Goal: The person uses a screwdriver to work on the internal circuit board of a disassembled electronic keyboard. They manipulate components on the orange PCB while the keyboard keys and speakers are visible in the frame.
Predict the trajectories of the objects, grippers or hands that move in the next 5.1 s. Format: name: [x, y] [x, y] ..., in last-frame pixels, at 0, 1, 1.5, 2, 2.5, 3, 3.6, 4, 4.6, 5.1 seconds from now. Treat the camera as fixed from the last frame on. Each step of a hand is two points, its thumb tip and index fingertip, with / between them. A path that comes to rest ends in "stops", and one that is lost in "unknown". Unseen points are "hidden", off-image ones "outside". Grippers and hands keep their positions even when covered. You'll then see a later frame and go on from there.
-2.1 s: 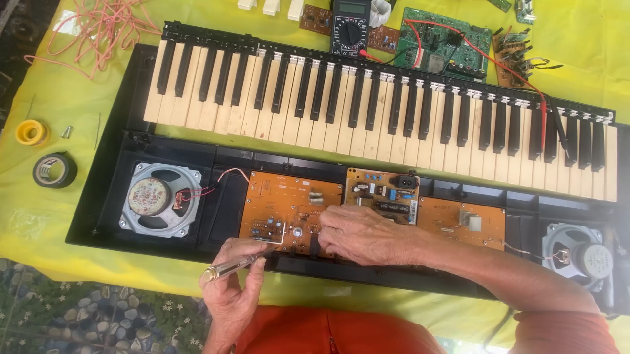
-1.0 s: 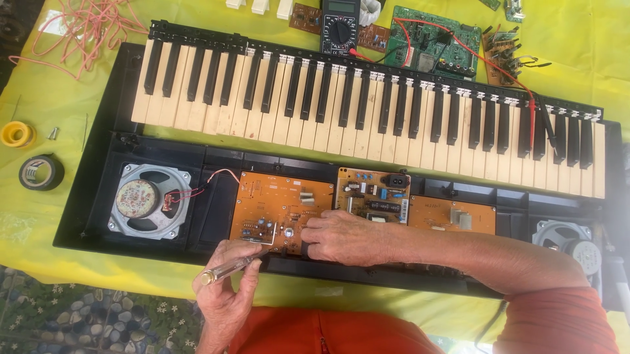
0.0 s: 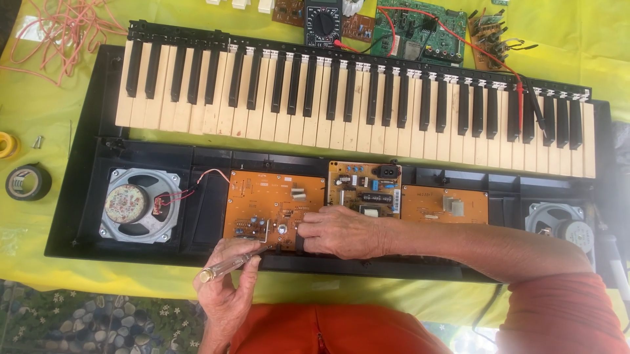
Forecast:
clear-handled screwdriver with brass cap: [232, 264] [239, 267] [245, 267] [260, 264] [318, 263] [339, 251] [333, 253] [333, 252] [332, 256] hidden
left hand: [258, 256]/[254, 245] [266, 259]/[262, 249] [270, 260]/[265, 248] [283, 257]/[279, 245] [314, 253]/[330, 235] [332, 254]/[329, 250] [326, 252]/[328, 255] [325, 249]/[328, 257] [312, 243]/[335, 251] [324, 251]/[329, 254]
right hand: [310, 241]/[319, 246] [317, 236]/[317, 243] [313, 241]/[319, 246] [316, 240]/[320, 247] [323, 267]/[307, 253] [329, 260]/[330, 246] [327, 266]/[322, 250] [327, 266]/[322, 249] [326, 261]/[315, 248] [328, 254]/[320, 254]

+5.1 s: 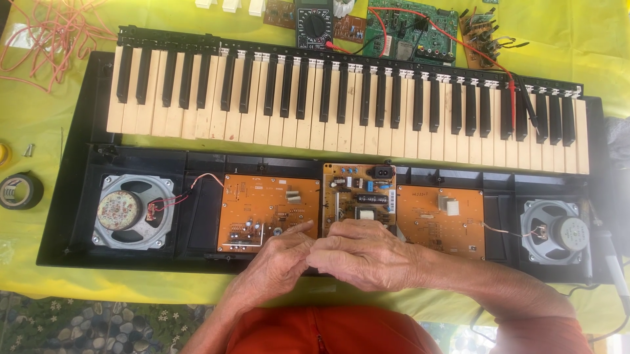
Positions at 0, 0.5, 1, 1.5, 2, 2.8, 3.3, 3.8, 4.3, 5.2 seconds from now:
left hand: [317, 253]/[322, 256] [328, 259]/[325, 253] [325, 258]/[306, 260] [323, 259]/[322, 260] [329, 275]/[318, 243] [323, 258]/[324, 248] [326, 259]/[323, 247] [320, 252]/[326, 249] [323, 265]/[327, 251] [323, 268]/[317, 250]
right hand: [319, 256]/[312, 257] [309, 259]/[317, 265] [299, 273]/[312, 267] [316, 270]/[292, 275] [313, 254]/[307, 268] [327, 258]/[310, 275] [317, 266]/[296, 270] [326, 263]/[304, 271] [321, 268]/[305, 270] [314, 267]/[311, 257]

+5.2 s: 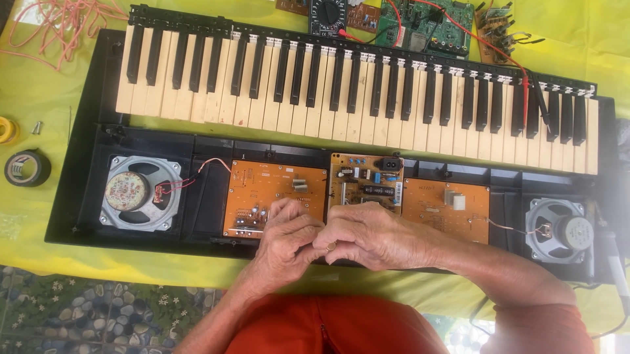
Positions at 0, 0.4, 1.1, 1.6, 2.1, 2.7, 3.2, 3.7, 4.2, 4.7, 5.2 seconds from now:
clear-handled screwdriver with brass cap: hidden [329, 253] [177, 261] [184, 258] [164, 249] [174, 239] [175, 195] [214, 177] [219, 200] [238, 230] [207, 243]
left hand: [332, 255]/[325, 239] [329, 254]/[326, 245] [196, 255]/[192, 242] [204, 254]/[199, 239] [180, 246]/[183, 233] [186, 238]/[190, 226] [195, 201]/[196, 194] [239, 187]/[241, 178] [254, 203]/[251, 202] [269, 239]/[265, 240] [231, 243]/[234, 243]
right hand: [323, 254]/[321, 244] [320, 269]/[324, 250] [245, 146]/[253, 154] [237, 142]/[250, 151] [236, 147]/[251, 151] [236, 147]/[248, 150] [235, 152]/[240, 153] [237, 181]/[232, 186] [248, 202]/[243, 205] [273, 241]/[276, 237] [279, 239]/[292, 235]

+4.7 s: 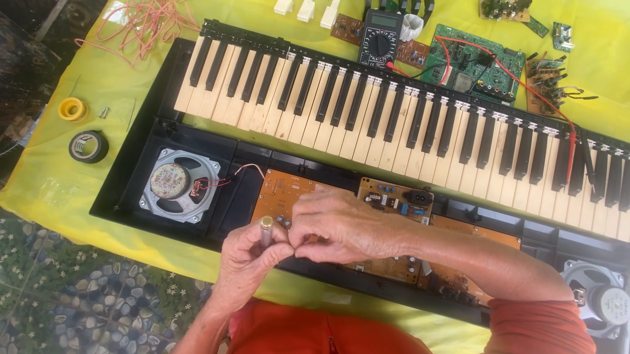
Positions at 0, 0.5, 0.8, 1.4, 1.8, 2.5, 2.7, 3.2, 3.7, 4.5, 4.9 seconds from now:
clear-handled screwdriver with brass cap: [266, 236] [234, 243] [233, 246] [250, 235] [251, 241] [253, 248] [253, 248] [253, 248] [237, 261] [254, 258] [249, 256]
left hand: [293, 251]/[289, 251] [256, 247]/[259, 248] [254, 250]/[258, 247] [252, 248]/[259, 239] [258, 252]/[262, 244] [263, 256]/[261, 253] [263, 256]/[261, 252] [263, 257]/[261, 254] [249, 268]/[245, 256] [266, 264]/[259, 254] [261, 262]/[256, 251]
right hand: [296, 253]/[300, 250] [298, 252]/[312, 250] [299, 256]/[310, 253] [300, 249]/[308, 249] [297, 240]/[309, 243] [291, 249]/[313, 252] [294, 251]/[312, 251] [293, 247]/[312, 250] [299, 251]/[312, 255] [296, 242]/[307, 248] [294, 248]/[309, 250]

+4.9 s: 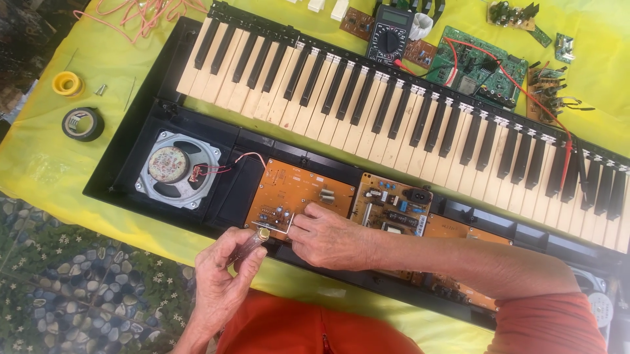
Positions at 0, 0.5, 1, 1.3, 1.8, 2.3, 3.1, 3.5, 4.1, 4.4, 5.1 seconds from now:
clear-handled screwdriver with brass cap: [251, 245] [252, 242] [250, 243] [253, 245] [253, 243] [250, 241] [254, 244] [317, 242] [326, 246] stops
left hand: [263, 251]/[258, 240] [264, 248]/[259, 235] [261, 248]/[257, 238] [264, 250]/[261, 240] [264, 247]/[255, 235] [261, 244]/[253, 235] [264, 250]/[261, 239] [299, 248]/[319, 227] [312, 254]/[326, 230] [309, 251]/[324, 228] [306, 248]/[322, 228]
right hand: [294, 239]/[309, 242] [295, 241]/[303, 242] [317, 253]/[305, 246] [318, 255]/[309, 247] [314, 247]/[322, 249] [312, 242]/[322, 247] [322, 241]/[303, 244] [315, 254]/[298, 228] [314, 259]/[316, 240] stops

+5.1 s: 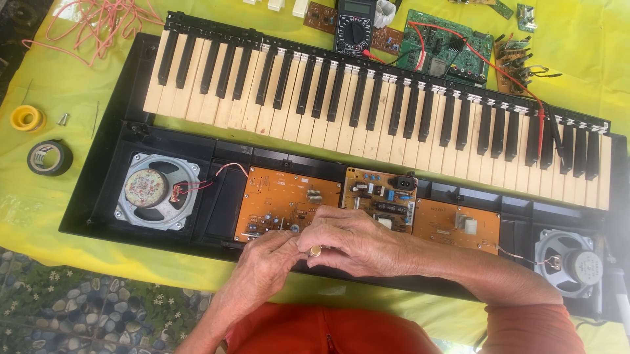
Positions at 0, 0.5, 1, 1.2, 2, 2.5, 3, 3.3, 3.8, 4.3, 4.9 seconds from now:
clear-handled screwdriver with brass cap: [314, 251] [312, 258] [300, 271] [302, 271] [317, 247] [322, 247] [322, 250] [324, 253] [323, 252] [322, 254] [320, 259]
left hand: [299, 252]/[312, 230] [289, 249]/[310, 234] [304, 260]/[309, 238] [301, 258]/[307, 241] [297, 272]/[299, 244] [300, 269]/[294, 238] [301, 270]/[292, 246] [303, 271]/[291, 246] [305, 271]/[295, 243] [306, 271]/[295, 239] [289, 268]/[291, 242]
right hand: [306, 263]/[303, 248] [302, 267]/[293, 257] [300, 262]/[289, 265] [303, 259]/[293, 265] [309, 255]/[303, 243] [315, 256]/[306, 242] [314, 258]/[306, 247] [316, 261]/[307, 250] [314, 259]/[306, 249] [313, 261]/[305, 250] [311, 262]/[304, 257]

